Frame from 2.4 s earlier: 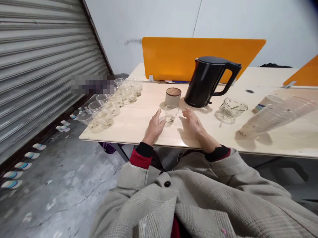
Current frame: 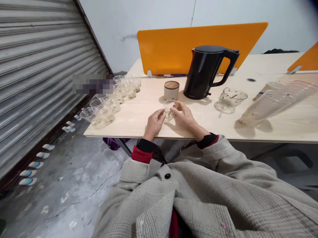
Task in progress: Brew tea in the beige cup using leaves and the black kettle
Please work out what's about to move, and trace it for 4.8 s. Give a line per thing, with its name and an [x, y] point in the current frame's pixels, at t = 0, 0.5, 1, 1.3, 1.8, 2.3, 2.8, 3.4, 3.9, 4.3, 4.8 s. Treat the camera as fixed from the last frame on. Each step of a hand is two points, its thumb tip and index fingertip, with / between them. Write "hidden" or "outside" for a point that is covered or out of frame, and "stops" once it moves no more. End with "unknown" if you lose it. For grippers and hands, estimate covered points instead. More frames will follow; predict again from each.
left hand: [165, 115]/[166, 110] [165, 116]/[166, 111] [160, 113]/[159, 106] [163, 117]/[160, 109] [165, 119]/[165, 111] [164, 119]/[162, 111] [164, 119]/[162, 112] unknown
right hand: [170, 109]/[172, 106] [171, 110]/[172, 105] [183, 104]/[180, 101] [178, 118]/[179, 109] [177, 120]/[179, 112] [179, 119]/[182, 111] [177, 121]/[181, 113] stops

